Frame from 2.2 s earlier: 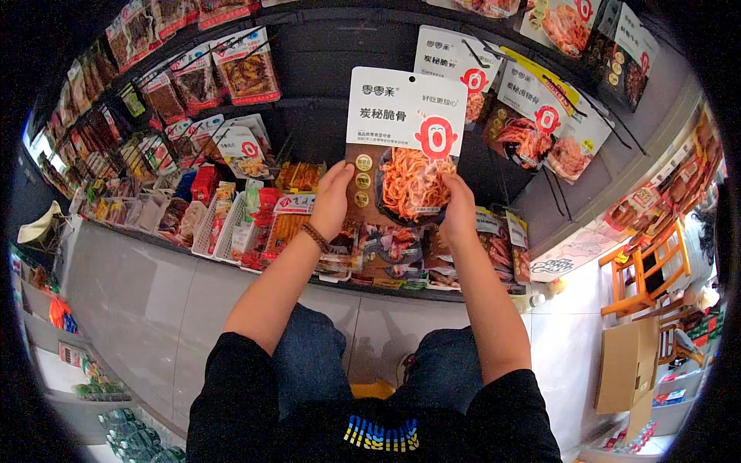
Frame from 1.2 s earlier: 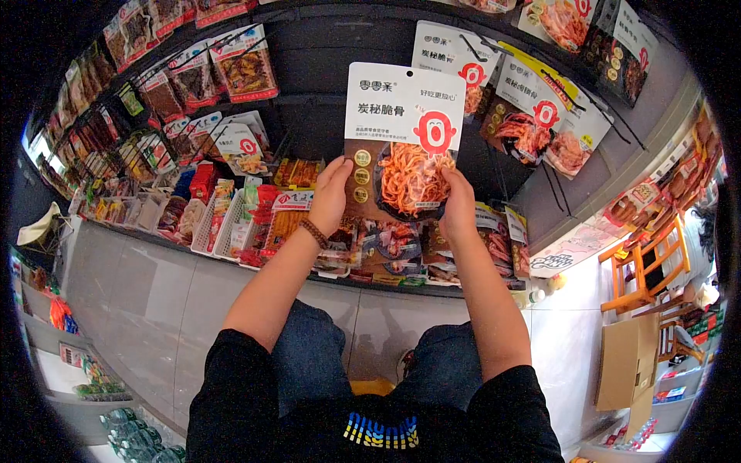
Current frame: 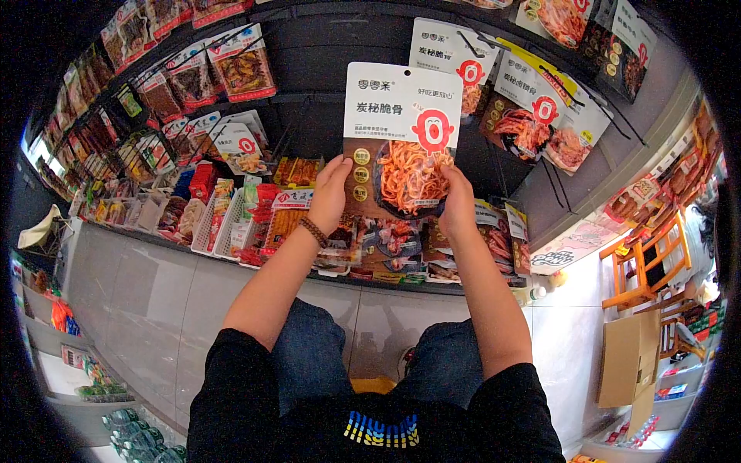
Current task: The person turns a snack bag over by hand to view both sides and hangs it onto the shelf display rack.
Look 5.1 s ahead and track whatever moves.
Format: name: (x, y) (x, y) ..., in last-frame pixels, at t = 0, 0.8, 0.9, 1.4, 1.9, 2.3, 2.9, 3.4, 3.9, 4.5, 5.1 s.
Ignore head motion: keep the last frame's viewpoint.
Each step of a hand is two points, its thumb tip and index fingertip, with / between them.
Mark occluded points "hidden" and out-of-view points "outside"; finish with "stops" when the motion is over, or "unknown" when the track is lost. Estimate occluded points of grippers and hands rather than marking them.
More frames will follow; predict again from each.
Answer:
white and brown snack bag: (401, 141) (401, 141) (401, 141) (400, 140) (411, 136) (418, 131) (411, 128) (396, 130) (391, 132) (393, 134) (391, 127)
left hand: (347, 159)/(355, 157) (347, 159)/(356, 157) (347, 159)/(356, 157) (351, 161)/(359, 156) (360, 175)/(352, 148) (394, 196)/(392, 162) (395, 187)/(386, 156) (388, 181)/(384, 152) (379, 174)/(383, 156) (360, 162)/(386, 162) (344, 157)/(371, 154)
right hand: (446, 167)/(437, 164) (445, 167)/(435, 164) (445, 167)/(435, 163) (436, 169)/(432, 159) (440, 167)/(438, 157) (440, 162)/(441, 153) (411, 173)/(424, 159) (390, 196)/(406, 161) (394, 196)/(401, 166) (434, 171)/(432, 156) (453, 164)/(452, 152)

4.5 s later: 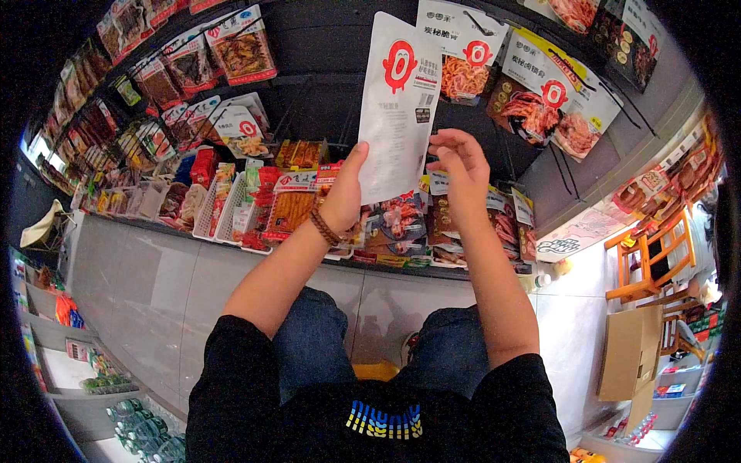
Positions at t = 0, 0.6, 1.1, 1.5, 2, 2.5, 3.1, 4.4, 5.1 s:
white and brown snack bag: (398, 111) (396, 104) (405, 109) (407, 111) (406, 113) (405, 117) (411, 113) (413, 120) (406, 120)
left hand: (364, 140)/(392, 141) (347, 134)/(375, 132) (340, 136)/(376, 131) (340, 133)/(378, 129) (341, 130)/(373, 127) (344, 132)/(366, 129) (345, 133)/(361, 135) (368, 142)/(385, 145) (362, 138)/(381, 145)
right hand: (441, 150)/(440, 135) (461, 144)/(460, 132) (460, 142)/(451, 128) (456, 142)/(448, 131) (454, 143)/(447, 134) (452, 144)/(444, 136) (459, 144)/(450, 136) (456, 147)/(444, 142) (451, 149)/(440, 148)

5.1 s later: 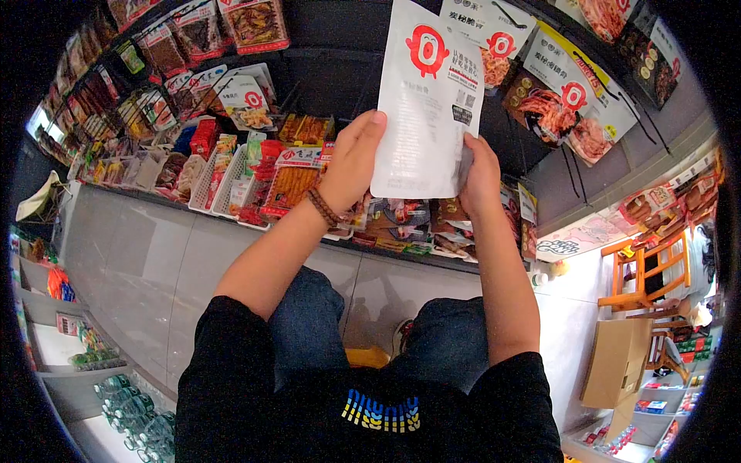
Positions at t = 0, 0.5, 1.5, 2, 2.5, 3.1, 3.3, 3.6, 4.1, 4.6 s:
white and brown snack bag: (427, 102) (427, 99) (432, 93) (428, 98) (430, 101) (440, 103) (446, 103) (444, 105) (433, 106) (415, 103)
left hand: (382, 115)/(400, 124) (372, 113)/(385, 122) (363, 108)/(370, 126) (360, 107)/(367, 122) (363, 110)/(369, 125) (380, 132)/(374, 110) (406, 152)/(404, 121) (423, 162)/(420, 128) (431, 165)/(422, 128) (419, 147)/(410, 123)
right hand: (468, 137)/(457, 134) (474, 136)/(464, 128) (481, 136)/(473, 125) (473, 137)/(461, 131) (474, 136)/(463, 131) (476, 136)/(466, 129) (477, 136)/(466, 128) (468, 137)/(464, 123) (433, 149)/(443, 127) (414, 170)/(428, 131)

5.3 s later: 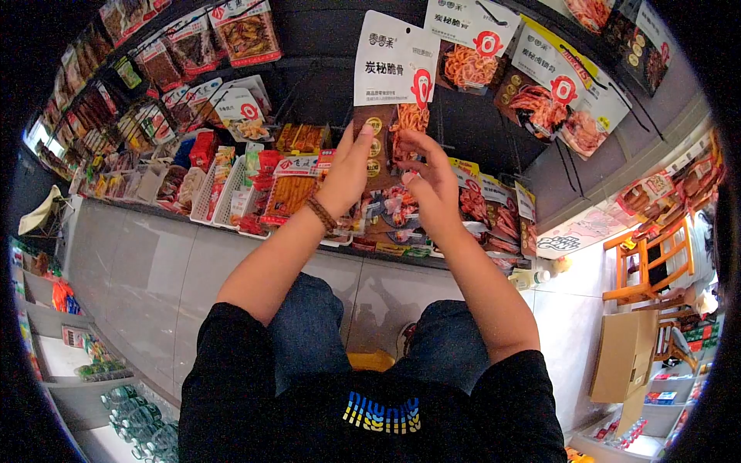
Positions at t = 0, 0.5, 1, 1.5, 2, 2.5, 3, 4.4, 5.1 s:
white and brown snack bag: (391, 102) (382, 101) (386, 100) (412, 108) (425, 109) (458, 99) (471, 95) (464, 78) (466, 53)
left hand: (368, 124)/(376, 118) (348, 117)/(362, 119) (334, 116)/(353, 117) (356, 122)/(375, 123) (371, 122)/(389, 121) (406, 110)/(422, 109) (425, 97)/(439, 100) (417, 121)/(416, 125) (422, 79)/(423, 76)
right hand: (407, 177)/(411, 136) (417, 162)/(414, 136) (457, 139)/(462, 123) (459, 136)/(455, 131) (467, 141)/(466, 141) (501, 139)/(498, 138) (518, 134)/(515, 128) (506, 147)/(500, 153) (512, 116)/(512, 106)

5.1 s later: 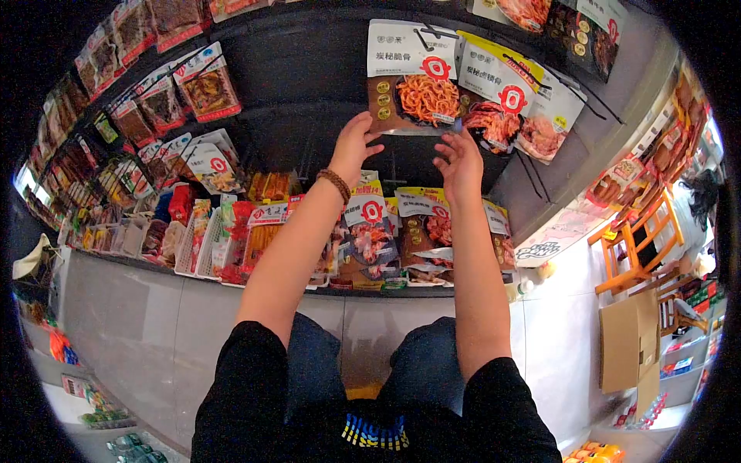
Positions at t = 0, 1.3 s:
left hand: (367, 119)/(370, 114) (353, 177)/(355, 190)
right hand: (459, 139)/(460, 128) (465, 161)/(457, 164)

